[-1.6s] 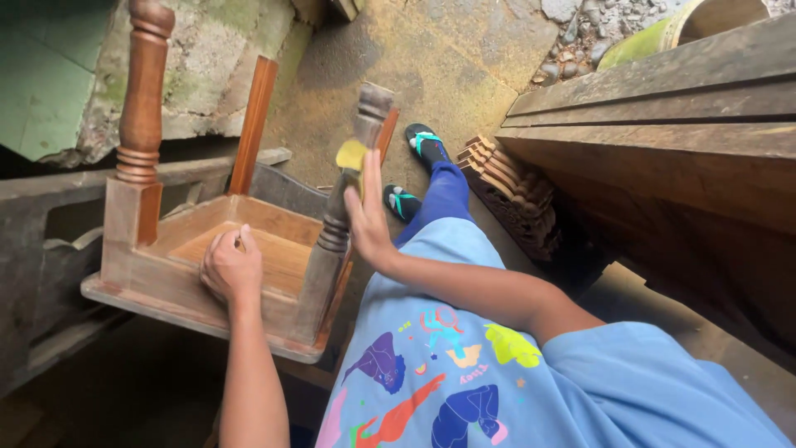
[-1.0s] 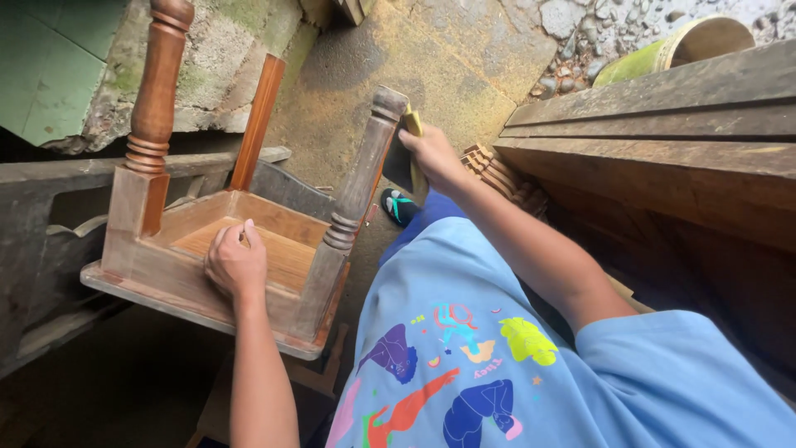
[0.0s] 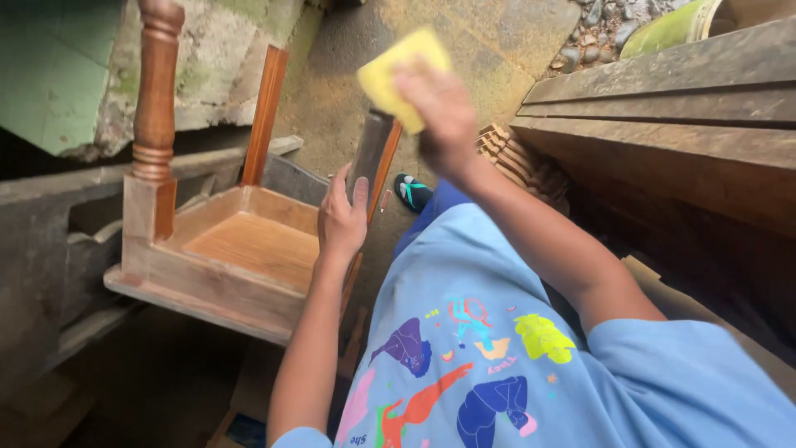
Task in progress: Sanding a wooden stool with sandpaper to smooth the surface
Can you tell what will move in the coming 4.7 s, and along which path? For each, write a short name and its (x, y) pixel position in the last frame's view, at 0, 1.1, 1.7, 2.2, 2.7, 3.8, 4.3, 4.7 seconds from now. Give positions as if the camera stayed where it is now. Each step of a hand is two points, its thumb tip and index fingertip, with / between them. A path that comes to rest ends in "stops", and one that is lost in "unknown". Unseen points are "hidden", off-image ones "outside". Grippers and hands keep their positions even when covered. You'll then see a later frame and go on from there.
wooden chair with turned legs: (243, 236) (262, 188) (246, 205) (234, 239) (221, 269) (216, 294) (205, 295) (208, 291)
yellow sandpaper sheet: (400, 75) (403, 151) (294, 127) (355, 171) (374, 91) (301, 151) (286, 213) (282, 208)
left hand: (355, 179)/(348, 165) (343, 112)/(356, 113) (327, 153)/(328, 139) (282, 169)/(298, 157) (273, 233)/(272, 224) (265, 257)/(259, 251) (257, 262)/(260, 254) (266, 259)/(269, 255)
right hand: (404, 107)/(393, 87) (401, 128)/(402, 135) (316, 145)/(285, 126) (377, 186)/(337, 183) (351, 159)/(350, 157) (303, 190)/(309, 190) (294, 244)/(292, 242) (287, 233)/(291, 238)

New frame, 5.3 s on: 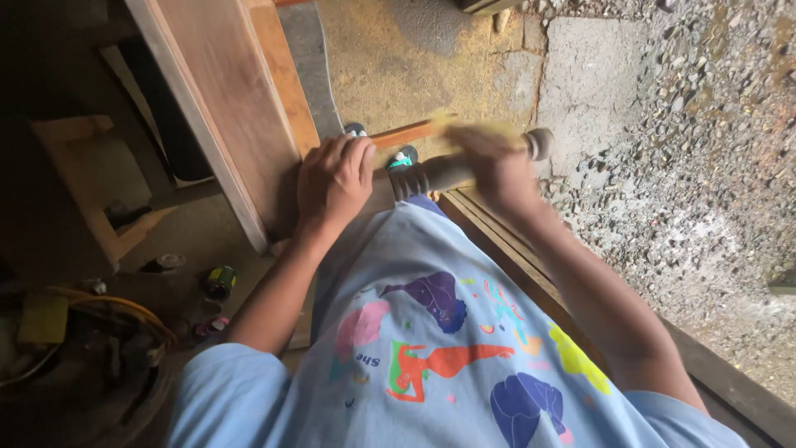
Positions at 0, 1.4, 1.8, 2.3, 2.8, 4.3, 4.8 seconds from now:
wooden chair with turned legs: (274, 112) (275, 138) (270, 143) (275, 138) (295, 132) (230, 166) (191, 165)
yellow sandpaper sheet: (479, 133) (473, 204) (436, 177) (420, 186) (455, 161) (348, 217) (314, 223)
left hand: (373, 148)/(368, 145) (366, 155)/(361, 157) (364, 156)/(359, 158) (369, 154)/(361, 156) (373, 153)/(368, 155) (244, 164)/(256, 152) (206, 171)/(224, 157)
right hand: (453, 177)/(447, 162) (451, 225)/(450, 222) (402, 190)/(386, 172) (404, 202)/(393, 191) (434, 181)/(438, 166) (340, 255)/(311, 240) (298, 261)/(269, 247)

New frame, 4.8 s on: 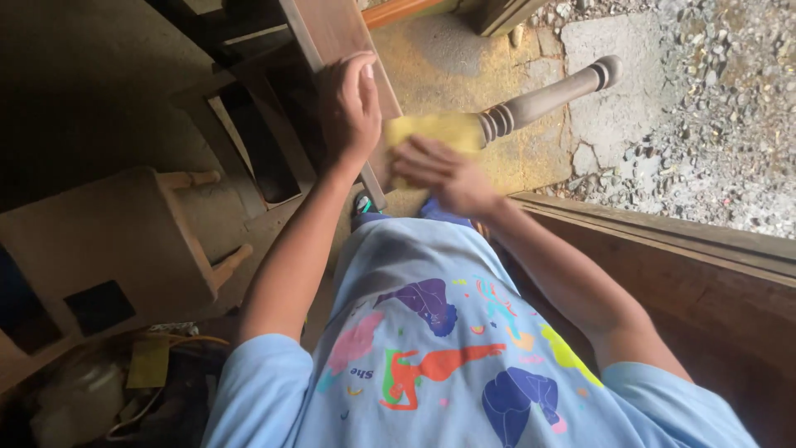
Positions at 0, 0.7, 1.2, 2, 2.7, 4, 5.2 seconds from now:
wooden chair with turned legs: (348, 68) (356, 55) (383, 55) (407, 54) (376, 46) (369, 5) (371, 14)
yellow sandpaper sheet: (433, 139) (430, 147) (536, 104) (710, 36) (550, 56) outside outside
left hand: (362, 70)/(373, 60) (369, 70)/(376, 62) (443, 119)/(435, 98) (563, 113)/(575, 70) outside outside outside
right hand: (419, 183)/(394, 170) (419, 196)/(398, 174) (525, 133)/(512, 109) (727, 5)/(720, 5) (557, 59)/(547, 49) outside outside

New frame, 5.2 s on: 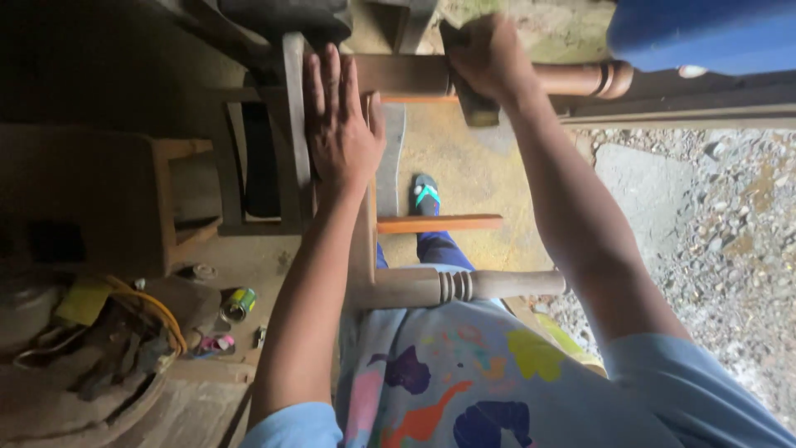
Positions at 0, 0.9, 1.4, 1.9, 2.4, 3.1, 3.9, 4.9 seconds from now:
yellow sandpaper sheet: (470, 81) (471, 94) (468, 79) (471, 121) (482, 96) (477, 93) (506, 72) (484, 80)
right hand: (452, 40)/(474, 63) (458, 46)/(467, 71) (457, 89)/(456, 74) (467, 144)/(467, 124) (471, 132)/(466, 86) (463, 131)/(475, 79) (500, 101)/(499, 67) (466, 80)/(458, 63)

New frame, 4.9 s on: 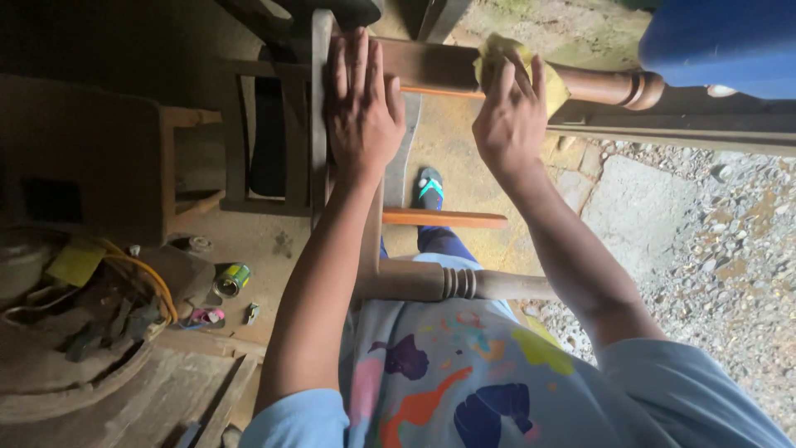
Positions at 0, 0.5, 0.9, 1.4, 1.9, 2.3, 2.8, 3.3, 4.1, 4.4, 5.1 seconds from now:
wooden chair with turned legs: (373, 180) (381, 182) (380, 185) (381, 179) (385, 176) (390, 168) (392, 168) (398, 181) (394, 177) (400, 173) (392, 177)
yellow sandpaper sheet: (520, 75) (576, 109) (533, 91) (526, 130) (535, 75) (500, 110) (540, 76) (516, 112) (544, 91) (535, 104) (534, 69)
right hand: (501, 73)/(495, 55) (579, 128)/(584, 106) (520, 85)/(511, 56) (505, 125)/(501, 111) (517, 91)/(526, 80) (498, 108)/(499, 103) (516, 98)/(525, 73) (502, 127)/(504, 95) (536, 96)/(535, 55) (525, 116)/(515, 104) (495, 104)/(526, 60)

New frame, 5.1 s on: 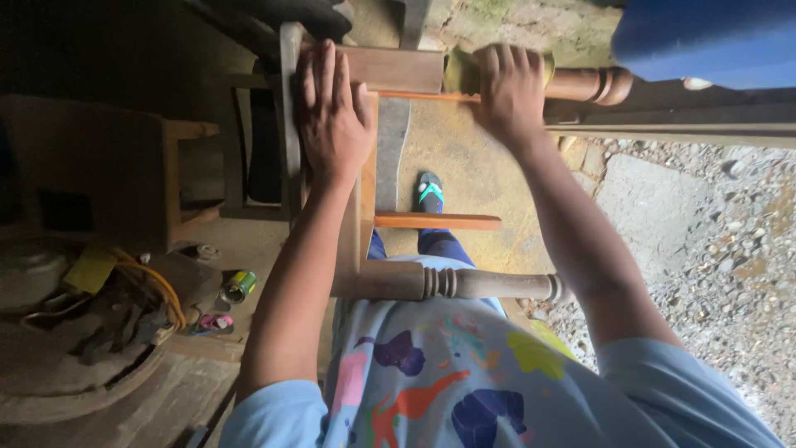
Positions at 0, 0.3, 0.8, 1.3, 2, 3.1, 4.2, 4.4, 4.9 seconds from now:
wooden chair with turned legs: (358, 180) (349, 180) (348, 193) (372, 177) (371, 173) (368, 180) (384, 179) stops
yellow sandpaper sheet: (491, 71) (470, 65) (472, 73) (473, 76) (474, 65) (495, 110) (616, 88) (611, 79) (591, 104)
left hand: (358, 87)/(339, 57) (264, 69)/(283, 41) (255, 91)/(281, 66) (354, 101)/(353, 90) (358, 94)/(352, 85) (357, 96)/(352, 87) (367, 98)/(362, 91) stops
right hand: (458, 106)/(481, 63) (449, 62)/(475, 69) (472, 84)/(484, 69) (476, 72)/(483, 65) (460, 95)/(479, 85) (488, 134)/(486, 122) (619, 93)/(609, 57) (617, 97)/(619, 59) (595, 131)/(603, 93)

